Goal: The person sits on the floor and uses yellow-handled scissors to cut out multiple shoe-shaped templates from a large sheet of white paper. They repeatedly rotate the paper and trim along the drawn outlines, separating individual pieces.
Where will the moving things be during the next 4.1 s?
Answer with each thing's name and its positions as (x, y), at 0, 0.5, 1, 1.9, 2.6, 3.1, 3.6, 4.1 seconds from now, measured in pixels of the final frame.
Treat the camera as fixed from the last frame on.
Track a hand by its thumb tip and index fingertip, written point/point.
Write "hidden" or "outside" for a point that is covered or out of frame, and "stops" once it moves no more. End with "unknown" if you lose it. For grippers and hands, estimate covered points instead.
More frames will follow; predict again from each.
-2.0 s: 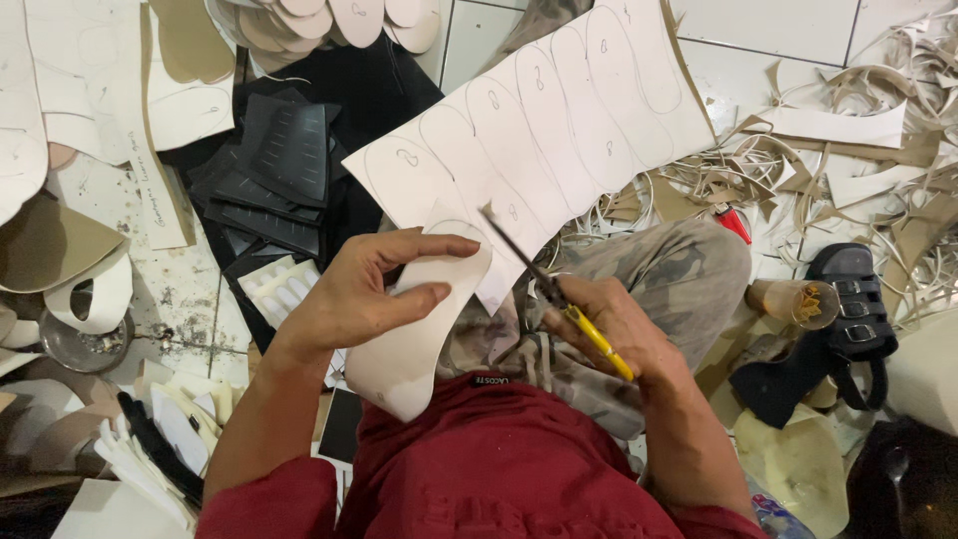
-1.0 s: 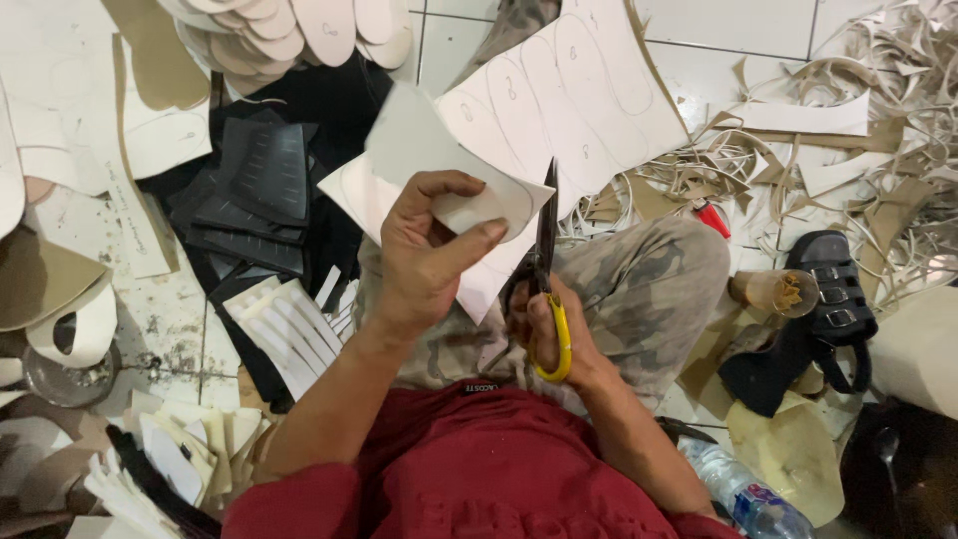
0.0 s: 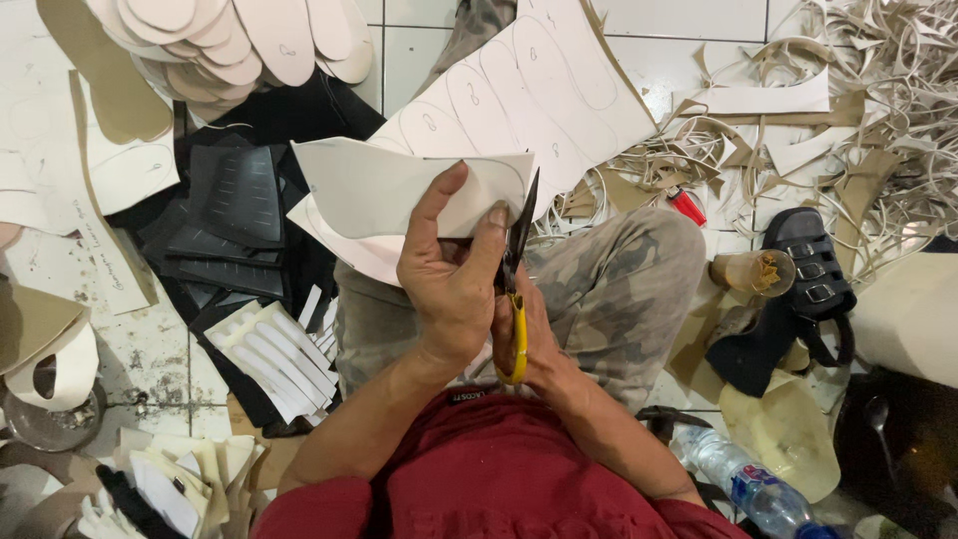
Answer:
white shoe-shaped cutout: (407, 189) (413, 188) (392, 172) (385, 158) (389, 158) (377, 126) (399, 158) (433, 205)
left hand: (525, 233)/(495, 188) (514, 239)/(486, 191) (472, 215)/(445, 171) (480, 231)/(449, 151) (466, 245)/(455, 161) (441, 226)/(411, 148) (424, 223)/(419, 172) (453, 242)/(424, 164)
right hand: (499, 292)/(486, 245) (515, 288)/(492, 314) (502, 299)/(494, 323) (514, 289)/(500, 302) (521, 298)/(521, 314) (506, 314)/(507, 317) (513, 294)/(507, 322) (518, 297)/(502, 320)

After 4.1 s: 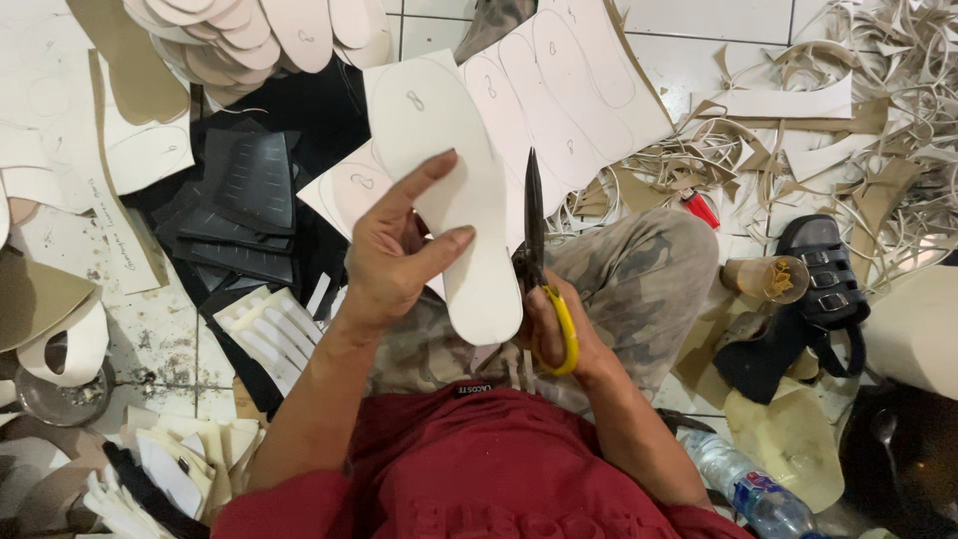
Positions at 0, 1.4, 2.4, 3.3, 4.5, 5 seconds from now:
yellow-handled scissors: (537, 269) (537, 263) (533, 265) (540, 269) (549, 268) (569, 264)
white shoe-shaped cutout: (452, 195) (472, 208) (465, 223) (476, 244) (465, 265) (441, 243)
left hand: (470, 233)/(445, 153) (494, 248)/(484, 179) (471, 237)/(465, 177) (477, 251)/(477, 191) (466, 270)/(492, 220) (437, 233)/(441, 185)
right hand: (531, 292)/(514, 315) (513, 315)/(505, 249) (531, 277)/(520, 303) (534, 277)/(523, 293) (548, 282)/(545, 297) (563, 277)/(571, 289)

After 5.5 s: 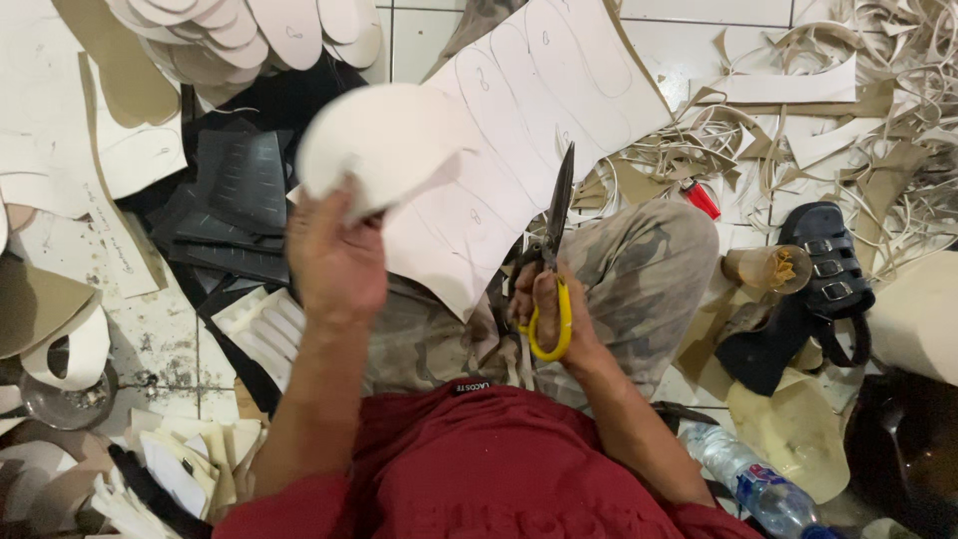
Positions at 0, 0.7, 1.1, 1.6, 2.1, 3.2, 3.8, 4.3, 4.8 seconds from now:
yellow-handled scissors: (551, 258) (554, 250) (537, 260) (546, 257) (555, 268) (558, 267) (599, 230) (581, 216) (568, 222)
white shoe-shaped cutout: (382, 147) (438, 157) (436, 159) (449, 167) (432, 145) (439, 146) (441, 136) hidden hidden
left hand: (346, 186)/(326, 157) (496, 220)/(472, 162) (523, 204)/(469, 148) (524, 219)/(480, 163) (501, 212)/(470, 152) (494, 232)/(486, 167) (458, 212)/(454, 146) outside (394, 285)/(361, 222)
right hand: (544, 272)/(517, 285) (542, 254)/(521, 263) (529, 287)/(492, 269) (539, 279)/(511, 297) (544, 276)/(536, 301) (556, 277)/(547, 291) (597, 229)/(576, 260) (576, 218)/(565, 251) (544, 230)/(549, 244)

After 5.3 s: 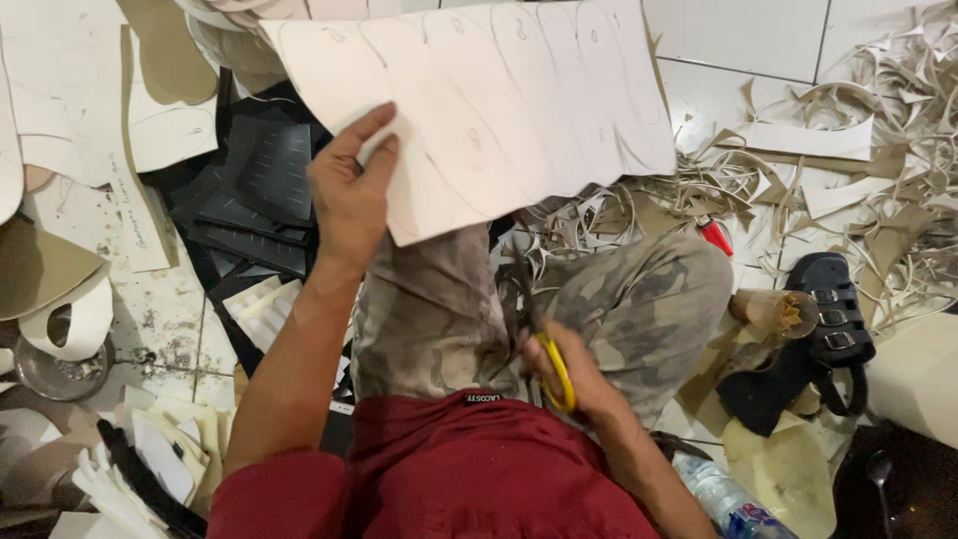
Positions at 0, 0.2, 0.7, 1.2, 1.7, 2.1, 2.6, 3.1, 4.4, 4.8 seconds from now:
yellow-handled scissors: (534, 329) (513, 336) (502, 314) (511, 315) (492, 298) (486, 305) (496, 323) (503, 331) (477, 280) (454, 267)
large white sheet with drawn outlines: (486, 108) (472, 103) (460, 113) (461, 128) (459, 143) (456, 155) (463, 167) (467, 173) (486, 171) (564, 145)
left hand: (391, 140)/(390, 107) (426, 192)/(379, 113) (439, 227)/(391, 147) (432, 237)/(390, 155) (434, 257)/(395, 180) (403, 236)/(366, 158) (395, 233)/(360, 173) (396, 242)/(378, 203) (415, 276)/(380, 208) (407, 290)/(379, 221)
right hand: (527, 340)/(524, 353) (516, 344)/(505, 360) (502, 341)/(485, 344) (508, 329)/(522, 347) (495, 310)/(500, 331) (482, 321)/(502, 341) (472, 329)/(482, 356) (479, 343)/(479, 351) (478, 288)/(497, 315) (451, 280)/(472, 306)

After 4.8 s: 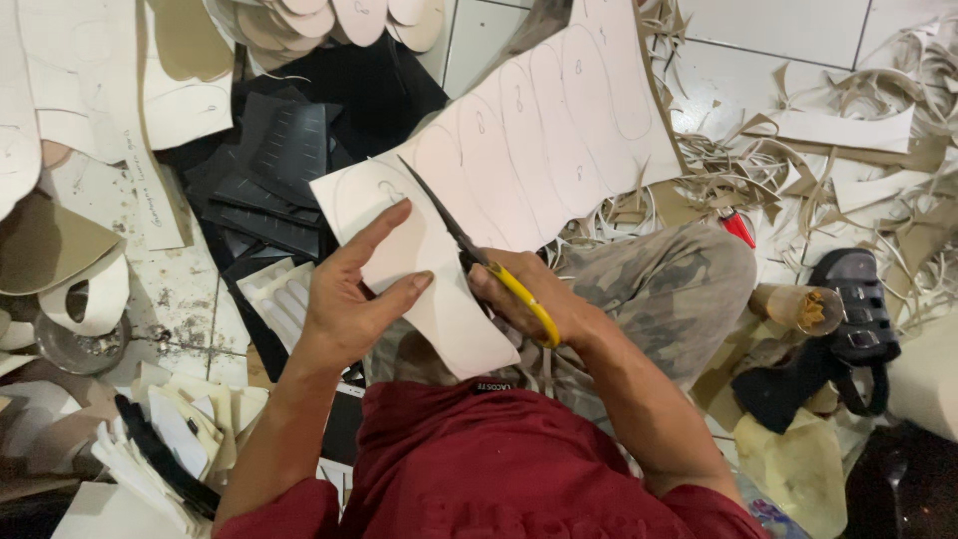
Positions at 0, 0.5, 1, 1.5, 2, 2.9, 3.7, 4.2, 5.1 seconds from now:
yellow-handled scissors: (474, 255) (509, 279) (549, 312) (556, 308) (555, 312) (586, 367) (565, 275) (584, 273) (591, 269)
white shoe-shaped cutout: (419, 266) (438, 242) (468, 146) (492, 165) (489, 184) (507, 206) (519, 238) (532, 253) (532, 267)
left hand: (426, 277)/(399, 205) (434, 252)/(418, 218) (498, 236)/(479, 167) (517, 247)/(504, 174) (484, 220)/(480, 172) (527, 248)/(519, 178) (522, 246)/(516, 185) (537, 256)/(535, 193) (534, 275)/(547, 220)
right hand: (471, 268)/(492, 294) (468, 323)/(478, 320) (540, 331)/(527, 323) (535, 320)/(532, 317) (536, 322)/(541, 338) (557, 318)/(531, 306) (561, 294)/(537, 302) (579, 270)/(547, 274) (593, 277)/(567, 287)

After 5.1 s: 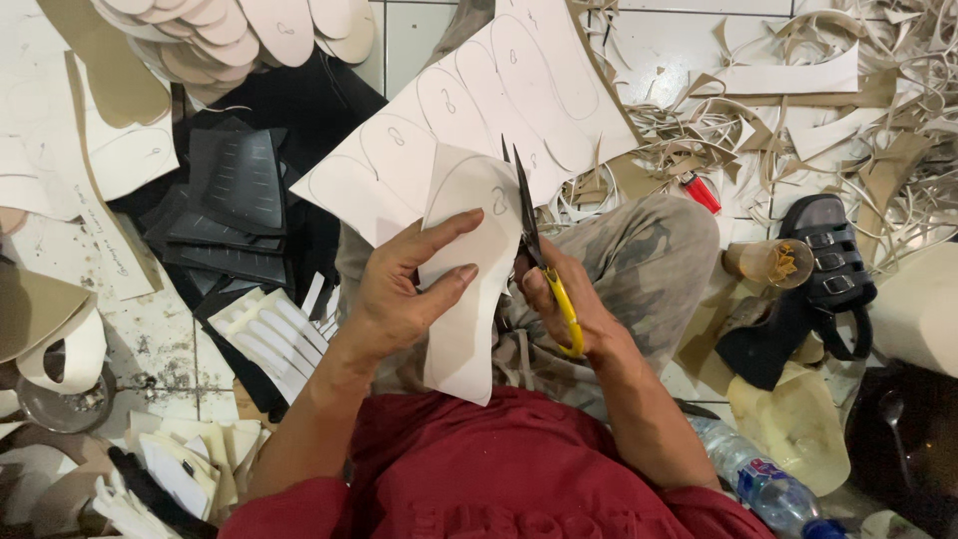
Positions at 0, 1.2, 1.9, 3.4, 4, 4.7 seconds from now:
yellow-handled scissors: (537, 258) (555, 250) (534, 264) (531, 278) stops
white shoe-shaped cutout: (469, 266) (434, 333) (352, 213) (348, 191) (356, 131) (383, 145)
left hand: (472, 274)/(476, 218) (443, 321)/(481, 283) (467, 232)/(442, 193) (463, 232)/(444, 181) (450, 210)/(342, 153) (457, 222)/(420, 161)
right hand: (539, 266)/(519, 279) (550, 268)/(535, 299) (516, 277)/(510, 278) (527, 284)/(522, 304) (518, 287)/(496, 291) (533, 282)/(515, 315)

